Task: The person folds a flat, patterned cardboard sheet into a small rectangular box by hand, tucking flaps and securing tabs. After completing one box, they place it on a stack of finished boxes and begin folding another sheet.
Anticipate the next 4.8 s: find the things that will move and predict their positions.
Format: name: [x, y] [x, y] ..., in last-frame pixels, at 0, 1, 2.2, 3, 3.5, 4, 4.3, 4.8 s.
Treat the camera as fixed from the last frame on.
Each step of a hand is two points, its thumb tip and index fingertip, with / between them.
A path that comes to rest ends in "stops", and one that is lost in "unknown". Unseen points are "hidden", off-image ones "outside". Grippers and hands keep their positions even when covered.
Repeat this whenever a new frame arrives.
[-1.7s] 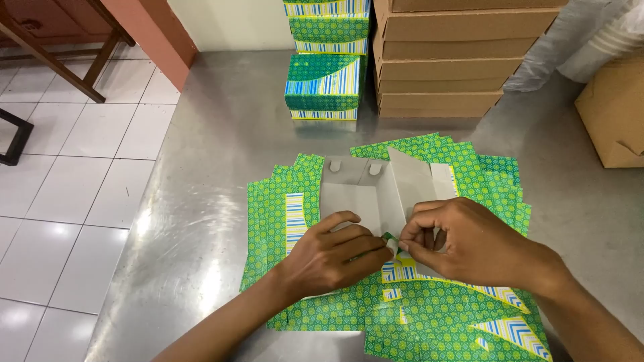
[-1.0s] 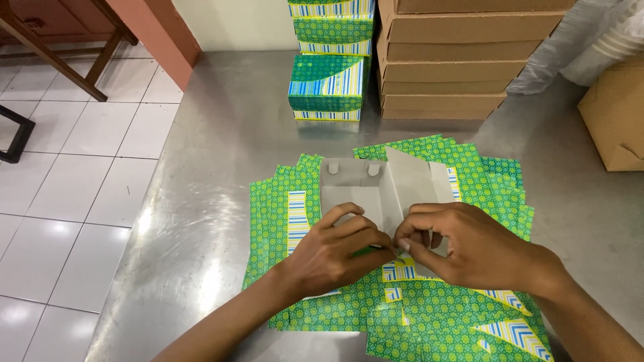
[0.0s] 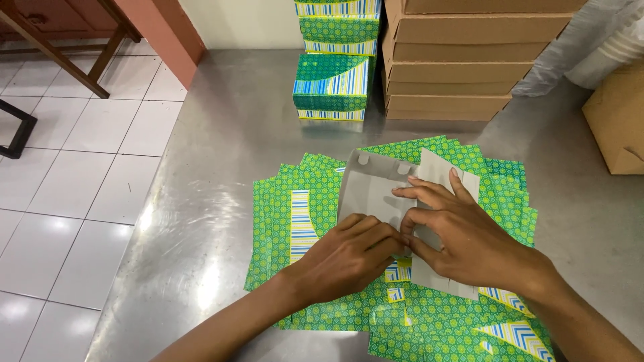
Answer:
green patterned cardboard box: [387, 206] [389, 207] [400, 228] [403, 231] [404, 209] [391, 200] [393, 201] [400, 217]
left hand: [393, 254]/[401, 249] [393, 256]/[400, 254] [373, 220]/[373, 198] [355, 186]/[337, 166] [347, 183]/[324, 139] [339, 179]/[332, 151] [351, 186]/[349, 166] [367, 206]/[355, 189]
right hand: [403, 244]/[407, 243] [414, 259]/[407, 248] [435, 213]/[432, 207] [410, 209]/[397, 208] [425, 182]/[424, 149] [456, 153]/[505, 132] [457, 151]/[476, 174] [454, 235]/[471, 249]

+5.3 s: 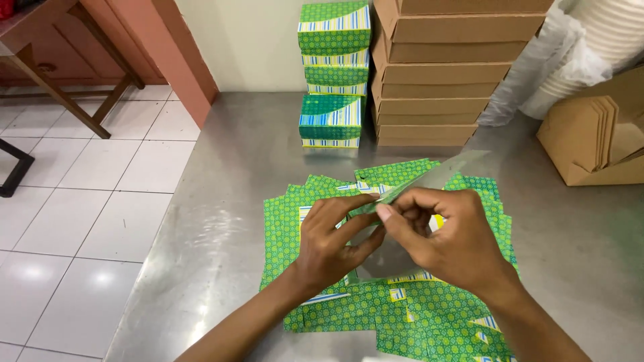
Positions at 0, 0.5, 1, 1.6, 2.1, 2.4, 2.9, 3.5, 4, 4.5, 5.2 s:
green patterned cardboard box: [387, 216] [393, 219] [401, 227] [399, 215] [399, 216] [393, 220] [385, 223] [400, 216] stops
left hand: [384, 222]/[378, 217] [362, 203]/[362, 196] [357, 196]/[360, 192] [361, 199]/[362, 191] [364, 200]/[367, 192] [364, 202]/[367, 194] [367, 203]/[368, 194] [371, 204]/[368, 196] [372, 204]/[369, 197] [370, 205]/[368, 200] [370, 209]/[365, 202]
right hand: [381, 211]/[397, 233] [406, 195]/[404, 197] [408, 191]/[416, 190] [378, 205]/[382, 202] [381, 201]/[387, 198] [385, 201]/[387, 197] [385, 201]/[381, 196] [380, 209]/[385, 195] [378, 211]/[383, 198] [375, 215]/[381, 203] [388, 217]/[375, 202]

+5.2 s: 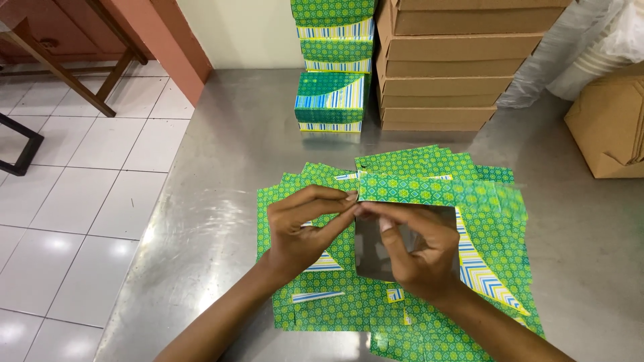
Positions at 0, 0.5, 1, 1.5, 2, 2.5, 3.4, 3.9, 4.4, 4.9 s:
green patterned cardboard box: [394, 223] [397, 218] [390, 208] [380, 225] [396, 221] [372, 211] [358, 209] stops
left hand: [361, 211]/[354, 204] [363, 206]/[361, 206] [332, 185]/[329, 179] [332, 164]/[335, 152] [364, 201]/[358, 193] [428, 226]/[409, 225] [405, 234]/[396, 229] [407, 235]/[403, 229] stops
right hand: [380, 222]/[366, 204] [374, 207]/[372, 229] [347, 232]/[332, 217] outside/[399, 338] [470, 215]/[469, 196] [446, 211]/[445, 204] [423, 235]/[421, 222] [428, 230]/[425, 219] stops

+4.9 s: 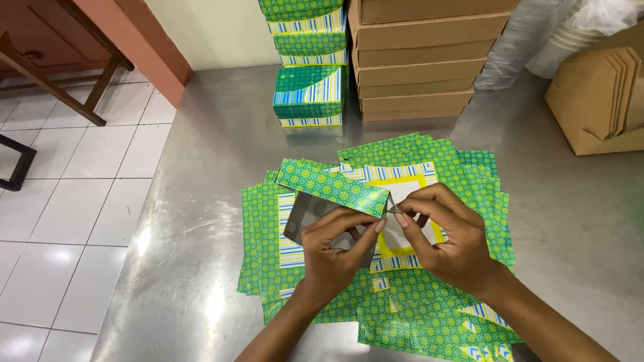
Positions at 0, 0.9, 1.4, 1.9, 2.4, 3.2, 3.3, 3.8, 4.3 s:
green patterned cardboard box: [332, 204] [331, 207] [332, 207] [331, 208] [331, 210] [330, 213] [332, 210] [332, 212] [373, 198]
left hand: [383, 226]/[377, 220] [384, 228]/[377, 222] [383, 228]/[371, 227] [380, 231]/[371, 225] [380, 223]/[377, 221] [382, 236]/[375, 230] [382, 233]/[375, 227] [387, 237]/[377, 241] [347, 223]/[339, 192]
right hand: [401, 218]/[400, 206] [403, 223]/[401, 206] [399, 223]/[395, 209] [395, 223]/[397, 212] [397, 222]/[395, 215] [390, 229]/[387, 223] [388, 230]/[387, 221] [382, 231]/[394, 219] [412, 196]/[438, 194]

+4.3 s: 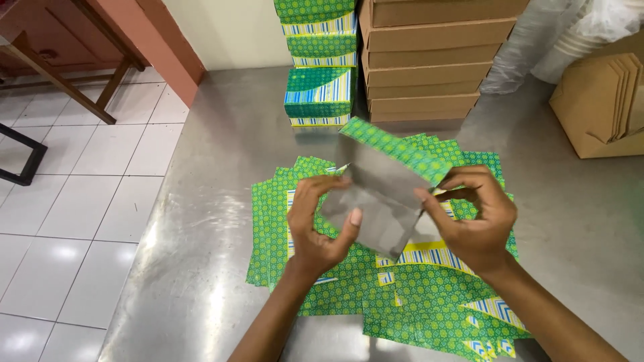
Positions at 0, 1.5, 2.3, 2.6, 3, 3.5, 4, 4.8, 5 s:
green patterned cardboard box: [382, 191] [384, 184] [416, 170] [391, 184] [384, 182] [386, 180] [402, 180] [308, 79] [319, 82]
left hand: [357, 214]/[350, 184] [400, 231]/[360, 181] [403, 236]/[367, 183] [405, 237]/[370, 184] [398, 231]/[357, 180] [391, 224]/[358, 188] [372, 200]/[368, 172] [276, 95]/[260, 81] [290, 109]/[273, 89]
right hand: [420, 191]/[445, 189] [418, 207]/[412, 173] [483, 164]/[482, 121] [425, 204]/[416, 165] [418, 222]/[399, 186] [426, 219]/[405, 191] [401, 208]/[417, 161] [319, 98]/[322, 73] [330, 101]/[327, 74]

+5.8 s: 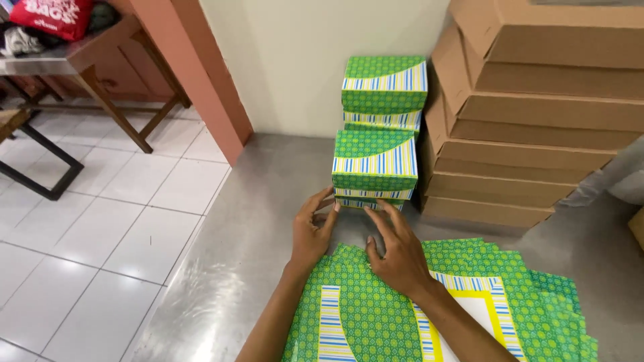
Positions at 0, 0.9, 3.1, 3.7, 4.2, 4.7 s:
flat green patterned cardboard sheet: [402, 322] [402, 322] [402, 322] [415, 321] [454, 297] [471, 326]
right hand: [371, 237]/[364, 207] [378, 231]/[369, 221] [520, 328]/[551, 309] [576, 342]/[590, 323] outside outside

